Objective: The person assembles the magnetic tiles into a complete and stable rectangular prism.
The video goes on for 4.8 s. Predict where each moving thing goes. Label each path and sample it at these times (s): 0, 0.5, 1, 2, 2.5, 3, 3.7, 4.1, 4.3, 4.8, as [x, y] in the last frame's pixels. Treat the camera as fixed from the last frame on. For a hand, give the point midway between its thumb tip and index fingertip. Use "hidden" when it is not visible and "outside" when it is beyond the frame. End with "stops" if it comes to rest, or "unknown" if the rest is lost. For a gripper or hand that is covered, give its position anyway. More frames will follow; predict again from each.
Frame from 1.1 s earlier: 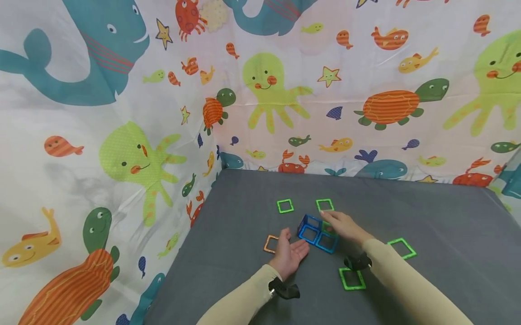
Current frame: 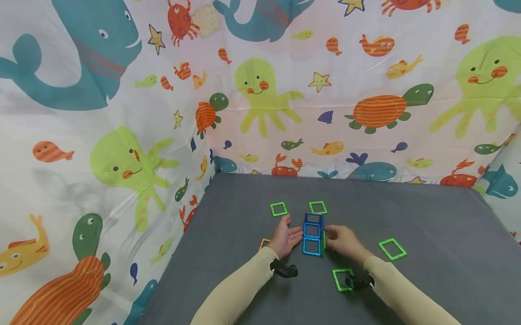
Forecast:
orange square magnetic tile: [266, 246] [266, 246] [266, 246] [274, 248] [276, 248] [280, 245] [288, 235] [292, 229] [294, 228] [298, 226]
left hand: [292, 217] [295, 219] [300, 222] [278, 249] [279, 249] [283, 246] [292, 234] [295, 229] [297, 227] [302, 227]

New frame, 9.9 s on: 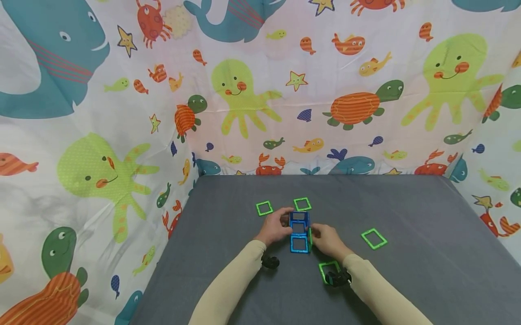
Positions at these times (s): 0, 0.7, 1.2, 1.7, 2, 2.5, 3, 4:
green square magnetic tile: [264, 209] [267, 209] [266, 208] [267, 207] [268, 208] [267, 209] [267, 215] [273, 230]
left hand: [295, 218] [273, 210] [270, 208] [274, 208] [274, 209] [273, 211] [271, 216] [280, 229]

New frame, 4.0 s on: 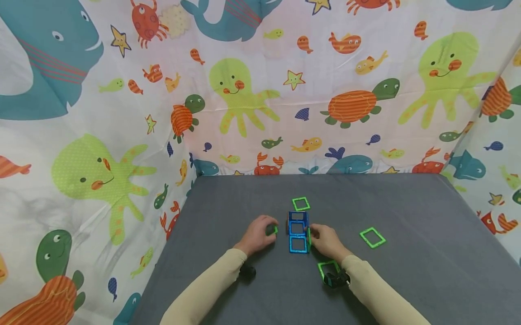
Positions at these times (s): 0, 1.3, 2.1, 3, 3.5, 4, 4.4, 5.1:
green square magnetic tile: [272, 229] [282, 237] [286, 240] stops
left hand: [279, 229] [287, 237] [289, 240] [289, 238] [290, 238] [287, 235] [282, 228] [287, 228]

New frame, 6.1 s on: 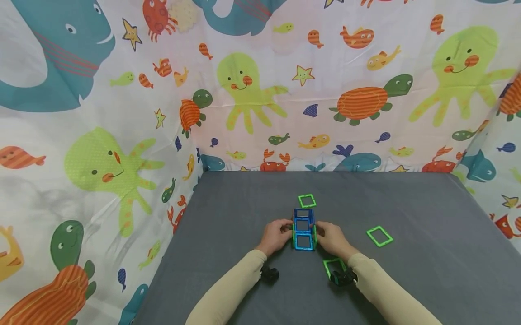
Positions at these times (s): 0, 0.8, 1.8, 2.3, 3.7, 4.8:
green square magnetic tile: [380, 236] [380, 236] [379, 236] [378, 235] [329, 214] [302, 215]
right hand: [313, 230] [319, 229] [378, 234] [374, 236] [326, 218] [303, 221]

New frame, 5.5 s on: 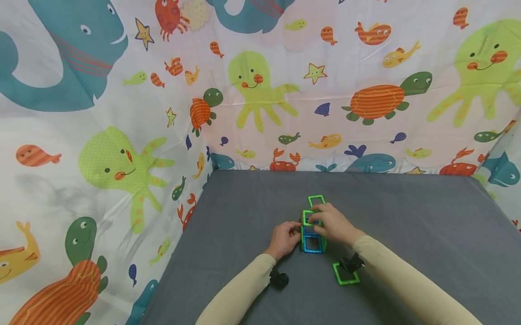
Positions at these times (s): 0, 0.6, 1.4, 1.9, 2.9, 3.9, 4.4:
green square magnetic tile: [346, 274] [346, 274] [346, 274] [346, 274] [346, 273] [346, 267] [346, 240]
right hand: [312, 224] [313, 224] [315, 219] [339, 229] [340, 275] [339, 271] [340, 245]

